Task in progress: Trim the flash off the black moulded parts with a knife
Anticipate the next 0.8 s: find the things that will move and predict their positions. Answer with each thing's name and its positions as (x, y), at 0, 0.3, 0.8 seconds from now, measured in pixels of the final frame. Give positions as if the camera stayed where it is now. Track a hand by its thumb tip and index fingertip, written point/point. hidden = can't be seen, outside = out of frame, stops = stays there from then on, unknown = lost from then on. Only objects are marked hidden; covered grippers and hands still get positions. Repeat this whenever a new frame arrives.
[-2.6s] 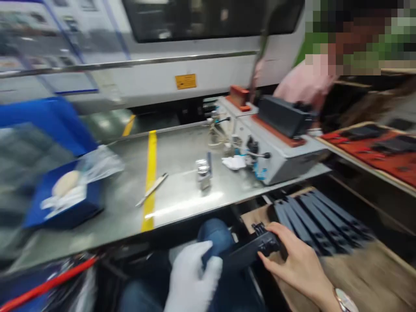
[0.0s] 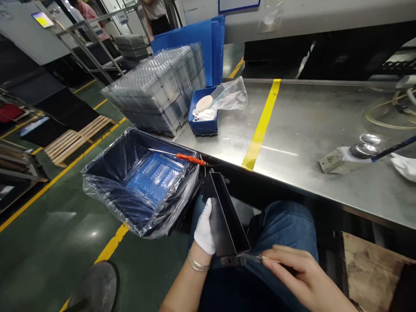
black moulded plastic housing: (225, 219) (230, 231) (247, 241)
slim metal trimming knife: (261, 258) (279, 254) (266, 199)
left hand: (211, 199)/(225, 201) (214, 210)/(227, 206) (232, 206)/(246, 210)
right hand: (266, 261)/(262, 275) (272, 251)/(272, 262) (249, 199)/(255, 206)

